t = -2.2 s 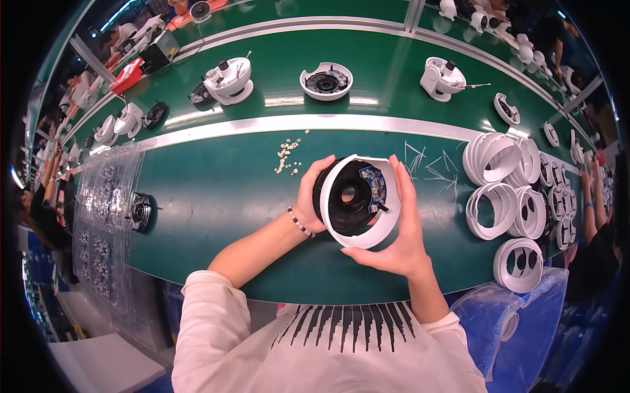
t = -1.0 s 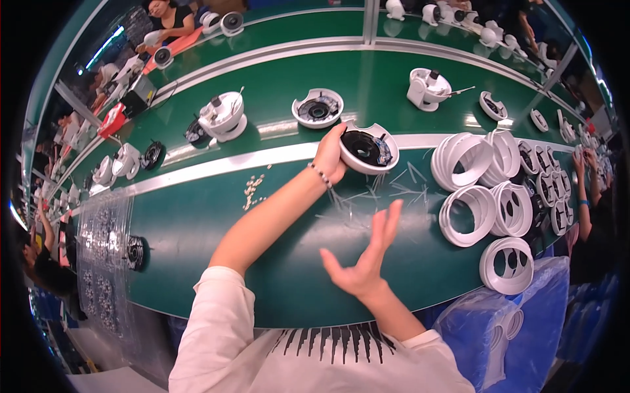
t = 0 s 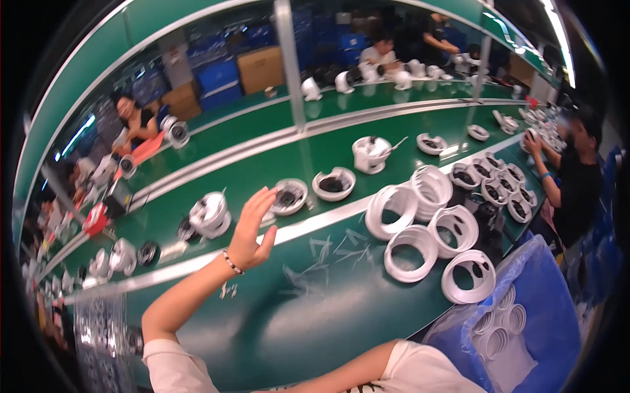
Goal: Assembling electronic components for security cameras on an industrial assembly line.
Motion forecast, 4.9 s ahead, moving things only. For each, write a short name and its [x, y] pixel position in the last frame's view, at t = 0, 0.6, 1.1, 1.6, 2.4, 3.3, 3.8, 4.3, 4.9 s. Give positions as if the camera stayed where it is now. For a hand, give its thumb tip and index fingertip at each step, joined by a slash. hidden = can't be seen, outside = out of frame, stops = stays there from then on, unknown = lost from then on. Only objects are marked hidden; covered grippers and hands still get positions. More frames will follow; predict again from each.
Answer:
black disc with circuit board: [187, 229] [187, 229] [187, 229] [214, 219] [196, 280] [180, 316] [164, 316] [164, 317] [208, 235]
white plastic housing ring: hidden hidden hidden [404, 258] [245, 334] [180, 314] [170, 317] [172, 320] [199, 234]
left hand: [271, 227]/[273, 196] [177, 302]/[169, 280] [192, 242]/[195, 228] [217, 217]/[205, 198] [209, 279]/[203, 271] [196, 301]/[222, 294] [189, 304]/[212, 296] [185, 312]/[211, 303] [228, 232]/[242, 231]
right hand: outside outside [267, 368]/[243, 356] [425, 236]/[421, 228] [288, 325]/[284, 302] [221, 342]/[228, 276] [215, 347]/[199, 285] [214, 352]/[199, 291] [381, 248]/[376, 229]

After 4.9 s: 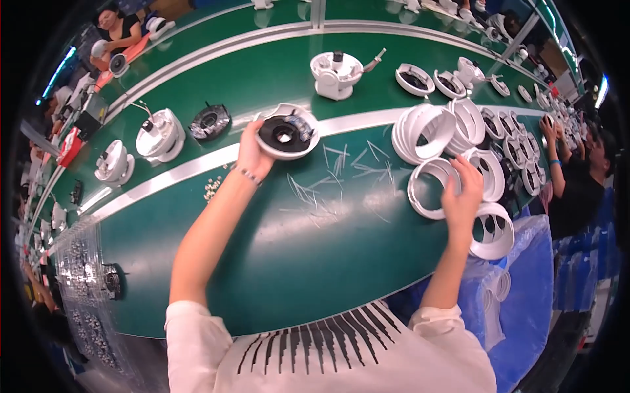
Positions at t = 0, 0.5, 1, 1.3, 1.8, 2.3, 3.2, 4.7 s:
black disc with circuit board: [286, 133] [283, 91] [258, 101] stops
white plastic housing ring: [287, 133] [283, 90] [261, 100] stops
black disc with circuit board: [210, 123] [210, 123] [214, 129] [160, 174] [138, 240] [145, 248] [150, 262] [125, 174]
white plastic housing ring: [435, 188] [432, 204] [373, 219] [298, 262] [278, 272] [220, 224] [181, 254] [123, 176]
left hand: [263, 120]/[279, 120] [274, 84]/[270, 82] [227, 116]/[227, 110] [197, 144]/[193, 135] [176, 224]/[168, 215] [190, 250]/[169, 228] [148, 236]/[182, 225] [123, 172]/[133, 167]
right hand: [449, 178]/[451, 160] [437, 176]/[440, 167] [376, 201]/[378, 188] [300, 245]/[299, 232] [272, 313]/[243, 248] [191, 258]/[214, 191] [182, 289]/[178, 220] [365, 247]/[368, 232]

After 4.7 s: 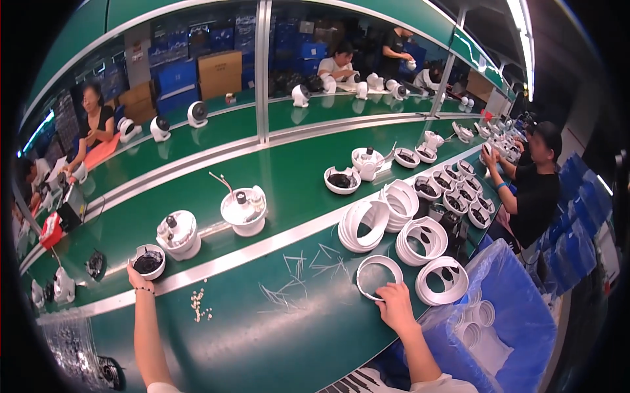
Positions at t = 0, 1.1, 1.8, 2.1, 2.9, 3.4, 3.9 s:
black disc with circuit board: [148, 261] [219, 206] stops
white plastic housing ring: [149, 262] [219, 207] stops
black disc with circuit board: [109, 373] [123, 365] [220, 325] [186, 325] [189, 334] [188, 323] [176, 332]
white plastic housing ring: [379, 278] [279, 356] [259, 310] [216, 305] [201, 331] [197, 318] [185, 324]
left hand: [128, 259]/[137, 256] [144, 361]/[133, 353] [220, 314]/[211, 304] [199, 332]/[198, 300] [171, 324]/[197, 302] [194, 332]/[190, 300] [168, 320]/[180, 306]
right hand: [379, 303]/[379, 291] [296, 373]/[269, 322] [264, 321]/[266, 282] [221, 327]/[232, 273] [214, 358]/[211, 297] [208, 342]/[207, 294] [201, 345]/[191, 307]

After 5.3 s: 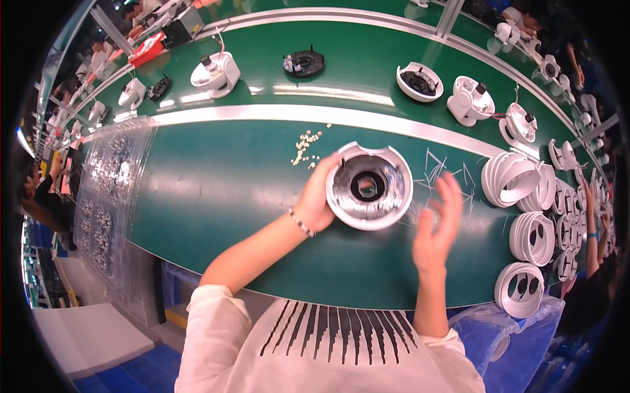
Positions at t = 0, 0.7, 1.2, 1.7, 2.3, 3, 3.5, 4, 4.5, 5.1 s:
black disc with circuit board: [368, 186] [376, 66] stops
white plastic housing ring: [369, 187] [377, 68] stops
black disc with circuit board: [303, 64] [303, 64] [331, 69] [284, 108] [263, 137] [281, 170] [264, 193] [258, 191] [243, 187] [236, 180]
white plastic housing ring: [516, 181] [519, 174] hidden hidden [314, 246] [265, 183] [229, 188] [216, 187] [210, 184] [208, 172]
left hand: [336, 150]/[360, 151] [358, 48]/[352, 37] [320, 59]/[317, 53] [269, 110]/[258, 100] [242, 148]/[234, 141] [270, 194]/[255, 157] [234, 165]/[264, 166] [221, 167]/[259, 157] [208, 168]/[248, 164] [199, 175]/[241, 152]
right hand: [427, 205]/[441, 181] [525, 182]/[536, 166] [527, 162]/[520, 145] [520, 187]/[504, 163] [335, 248]/[344, 185] [266, 208]/[323, 154] [237, 221]/[284, 154] [235, 223]/[265, 153] [227, 221]/[243, 149] [219, 214]/[244, 140]

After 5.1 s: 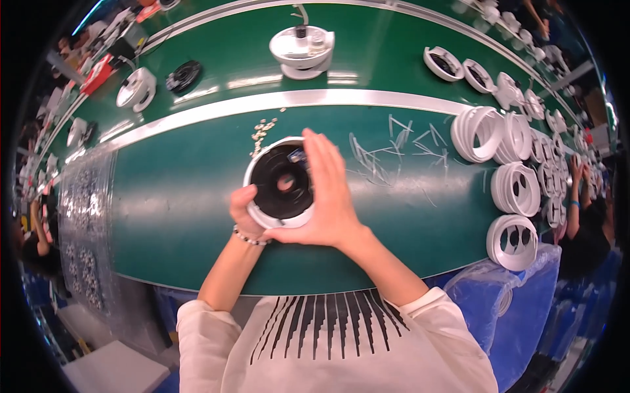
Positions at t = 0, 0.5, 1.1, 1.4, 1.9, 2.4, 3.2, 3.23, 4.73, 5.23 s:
black disc with circuit board: [285, 183] [363, 220] [356, 224] [356, 208] [378, 200] [397, 202] [359, 210] [356, 211] [270, 217] [291, 203]
white plastic housing ring: [283, 185] [367, 215] [355, 232] [356, 215] [386, 196] [399, 219] [359, 211] [356, 211] [272, 217] [291, 204]
left hand: [247, 187]/[289, 148] [351, 238]/[354, 189] [341, 244]/[355, 201] [336, 203]/[335, 165] [360, 222]/[346, 173] [362, 237]/[364, 211] [346, 142]/[344, 151] [345, 138]/[346, 150] [277, 150]/[323, 147] [289, 174]/[308, 155]
right hand: [276, 231]/[312, 135] [420, 153]/[367, 169] [393, 190]/[372, 187] [406, 144]/[377, 156] [436, 148]/[390, 159] [459, 170]/[401, 171] [368, 146]/[368, 152] [369, 146]/[366, 149] [327, 231]/[316, 139] [328, 234]/[318, 137]

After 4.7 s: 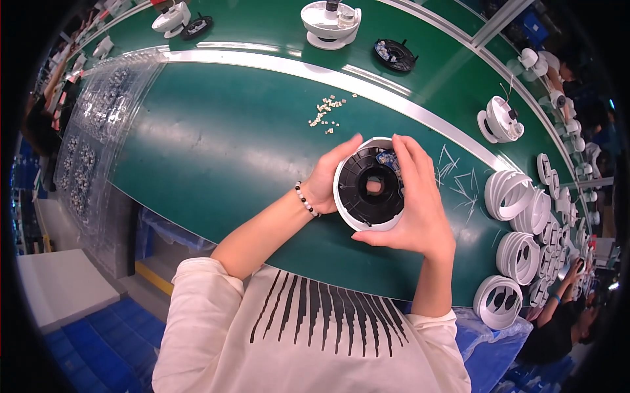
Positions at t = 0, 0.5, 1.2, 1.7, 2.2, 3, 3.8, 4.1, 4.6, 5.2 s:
black disc with circuit board: [373, 185] [403, 180] [283, 89] [271, 102] [330, 36] [351, 27] stops
white plastic housing ring: [372, 186] [400, 181] [283, 90] [271, 105] [329, 36] [352, 29] stops
black disc with circuit board: [395, 55] [395, 55] [421, 90] [365, 186] [374, 192] [374, 194] [306, 109] [314, 117] [337, 166] [327, 164]
white plastic housing ring: hidden hidden hidden hidden [515, 192] [478, 233] [373, 256] [382, 235] [353, 178] [339, 171]
left hand: [349, 131]/[391, 148] [347, 159]/[370, 150] [287, 109]/[317, 101] [287, 114]/[313, 108] [302, 37]/[312, 37] [370, 191]/[379, 155] [300, 135]/[297, 102] [310, 144]/[306, 106] [306, 136]/[352, 146] [306, 137]/[342, 142]
right hand: [365, 229]/[399, 138] [366, 232]/[400, 136] [415, 89]/[421, 88] [347, 198]/[358, 196] [490, 190]/[499, 186] [456, 231]/[459, 246] [345, 280]/[409, 232] [357, 260]/[417, 209] [328, 205]/[397, 153] [305, 201]/[384, 147]

